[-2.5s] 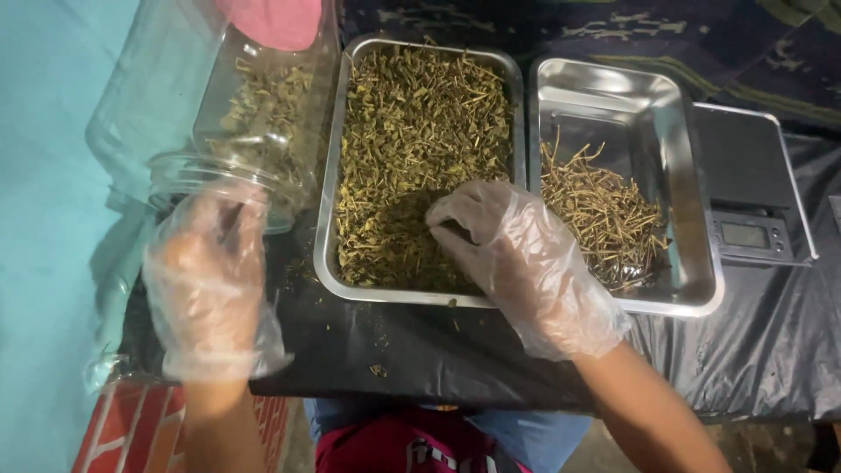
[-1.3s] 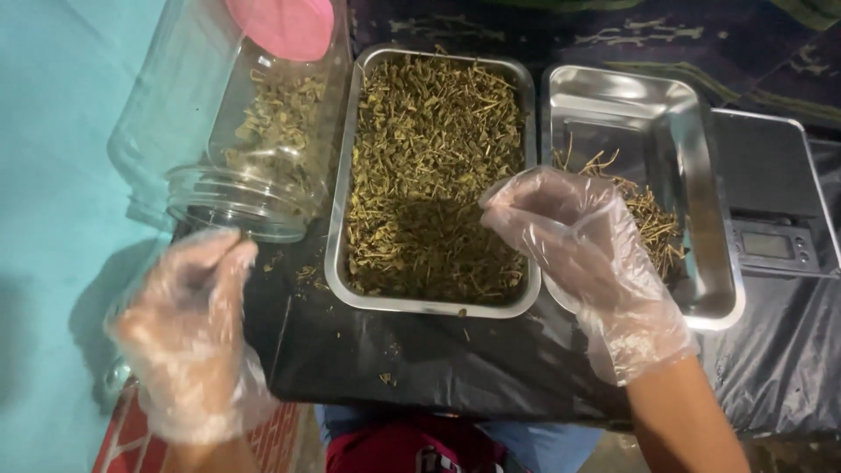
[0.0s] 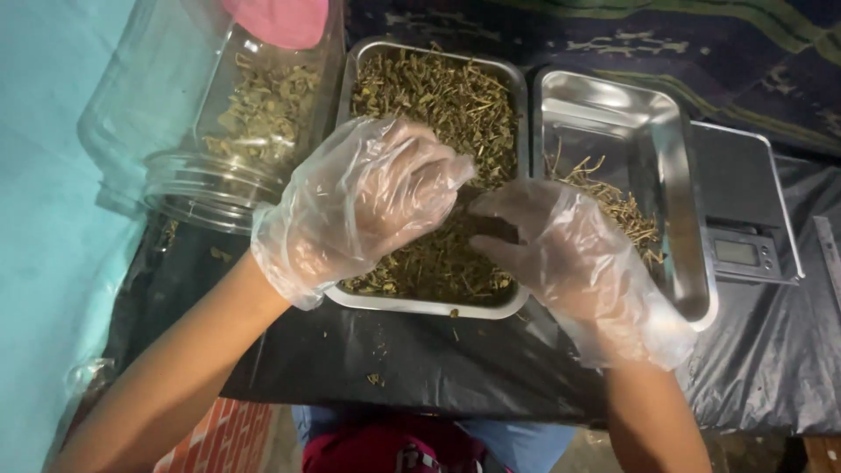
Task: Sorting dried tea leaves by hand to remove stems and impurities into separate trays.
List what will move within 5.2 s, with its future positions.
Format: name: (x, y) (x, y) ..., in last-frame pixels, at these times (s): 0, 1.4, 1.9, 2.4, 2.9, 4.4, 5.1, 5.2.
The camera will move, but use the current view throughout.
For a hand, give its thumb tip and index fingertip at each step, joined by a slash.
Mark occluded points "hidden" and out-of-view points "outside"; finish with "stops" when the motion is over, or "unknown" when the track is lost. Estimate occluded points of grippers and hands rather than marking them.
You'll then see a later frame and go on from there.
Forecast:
yellowish dried tea leaf: hidden (295, 263) (268, 258) (243, 254) (219, 250) stops
left hand: (446, 178)/(458, 163) (279, 270)/(264, 268) (236, 218)/(239, 205) (392, 202)/(386, 193) (437, 165)/(456, 154) (460, 201)/(456, 202) (455, 199)/(468, 206) (448, 199)/(480, 205)
right hand: (477, 232)/(479, 207) (497, 213)/(499, 210) (470, 225)/(484, 218) (438, 236)/(440, 201) (449, 256)/(421, 194) (489, 205)/(491, 201) (485, 198)/(486, 185) (481, 202)/(485, 191)

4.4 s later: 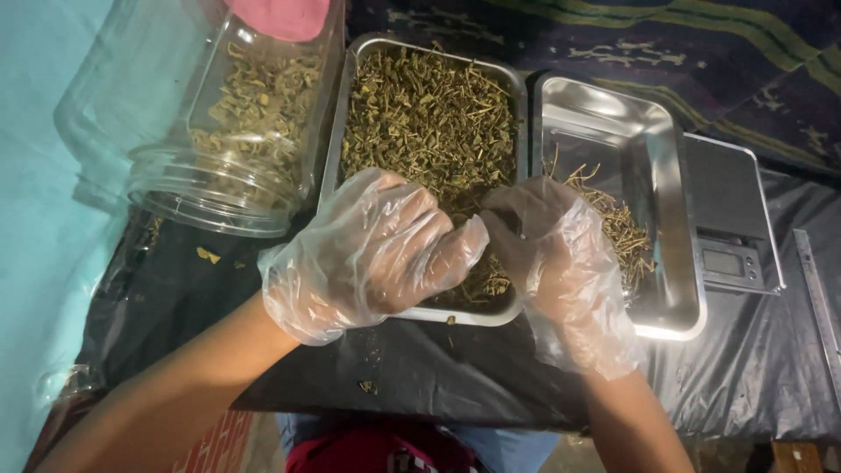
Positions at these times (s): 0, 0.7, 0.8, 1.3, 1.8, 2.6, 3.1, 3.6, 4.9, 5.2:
thin dried tea stem: hidden hidden hidden hidden (478, 229) (484, 230) (539, 223) hidden hidden hidden
left hand: (469, 217)/(466, 218) (463, 214)/(477, 223) (455, 213)/(490, 222) (469, 202)/(494, 191) (453, 213)/(451, 210) (465, 215)/(461, 225) (482, 229)/(461, 215) (460, 217)/(458, 212) (446, 199)/(466, 203) (439, 195)/(457, 210)
right hand: (489, 215)/(491, 212) (486, 209)/(488, 195) (481, 212)/(485, 202) (492, 214)/(540, 236) (479, 234)/(475, 237) (487, 236)/(483, 242) (557, 210)/(556, 235) (520, 227)/(511, 223) (483, 214)/(444, 193) (445, 223)/(424, 165)

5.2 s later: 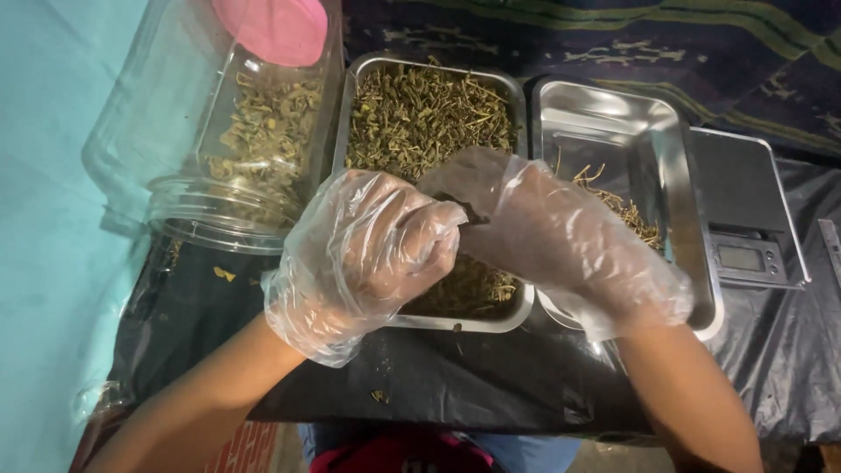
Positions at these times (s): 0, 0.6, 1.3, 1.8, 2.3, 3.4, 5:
thin dried tea stem: hidden hidden hidden hidden (461, 232) (565, 184) hidden
left hand: (430, 205)/(448, 218) (439, 205)/(449, 211) (425, 207)/(445, 214) (413, 201)/(427, 235) (454, 220)/(450, 208) (449, 219)/(463, 218) (444, 213)/(455, 220)
right hand: (445, 230)/(423, 175) (562, 229)/(543, 225) (496, 190)/(510, 197) (501, 192)/(513, 192) (482, 223)/(489, 225) (660, 132)/(649, 142) (586, 224)/(601, 243)

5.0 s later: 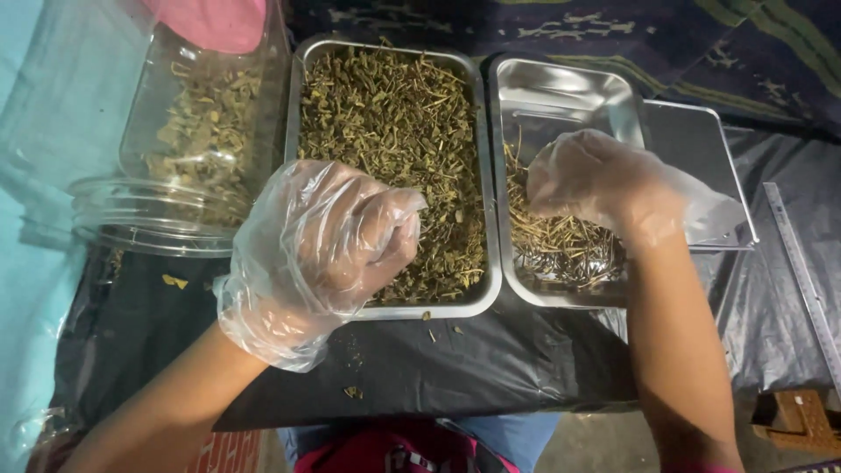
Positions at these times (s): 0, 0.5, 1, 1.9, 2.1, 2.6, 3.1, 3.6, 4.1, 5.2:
small dried tea leaf: hidden hidden hidden hidden hidden hidden (408, 185) (405, 200) (176, 270) hidden
left hand: (396, 200)/(407, 206) (398, 205)/(401, 201) (393, 211)/(386, 216) (362, 172)/(374, 161) (362, 171)/(377, 162) (399, 194)/(392, 157) (399, 195)/(384, 181) (395, 203)/(392, 185) (171, 290)/(165, 291) (435, 239)/(428, 188)
right hand: (546, 202)/(562, 220) (618, 105)/(558, 130) (448, 197)/(439, 211) (428, 197)/(422, 195) (407, 192)/(401, 198) (411, 176)/(402, 177) (416, 183)/(398, 166) (537, 156)/(477, 144) (506, 183)/(496, 200) (484, 216)/(473, 203)

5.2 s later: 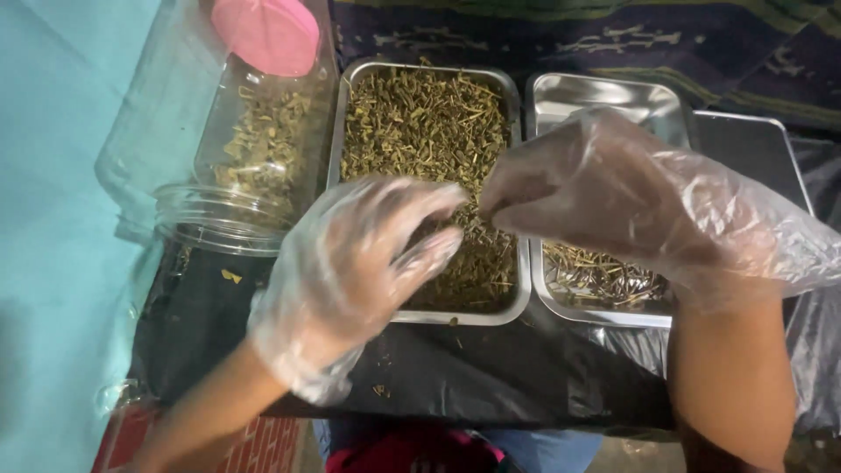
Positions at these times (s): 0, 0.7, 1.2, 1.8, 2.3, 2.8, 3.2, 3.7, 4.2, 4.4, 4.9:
small dried tea leaf: hidden (478, 187) (451, 183) (222, 233) hidden hidden hidden hidden hidden hidden hidden
left hand: (454, 240)/(450, 192) (473, 195)/(448, 163) (434, 187)/(430, 174) (227, 247)/(214, 242) (236, 224)/(235, 229) (325, 248)/(324, 236) (366, 118)/(370, 97) (365, 173)/(361, 149) (356, 180)/(371, 164) (360, 174)/(376, 163) (436, 171)/(433, 144)
right hand: (508, 221)/(496, 208) (481, 167)/(483, 179) (549, 191)/(486, 130) (537, 171)/(541, 140) (493, 178)/(480, 169) (592, 131)/(569, 149) (439, 156)/(440, 134) (440, 132)/(433, 118) (435, 163)/(424, 126) (447, 174)/(468, 144) (471, 179)/(470, 186)

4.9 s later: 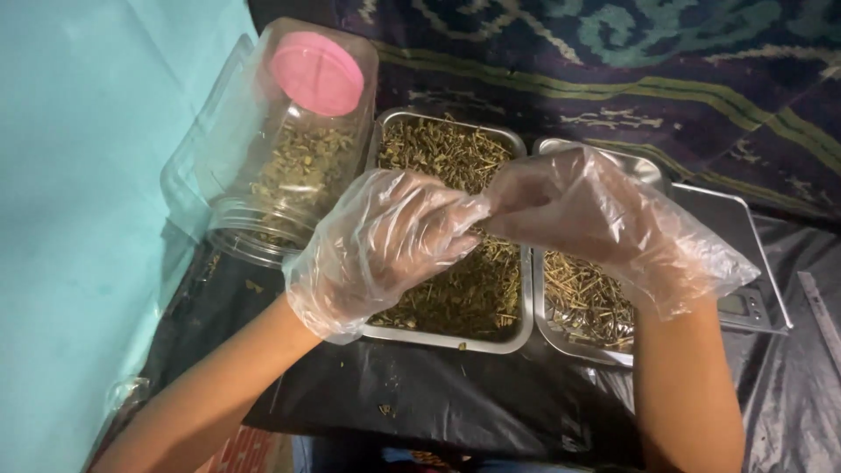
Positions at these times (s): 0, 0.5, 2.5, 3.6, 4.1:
left hand: (471, 214)/(480, 190) (394, 294)/(392, 278) (429, 183)/(445, 177) (473, 200)/(454, 197) (471, 204)/(454, 199)
right hand: (497, 224)/(497, 230) (590, 222)/(648, 175) (477, 226)/(497, 202) (520, 205)/(467, 204) (538, 236)/(524, 249)

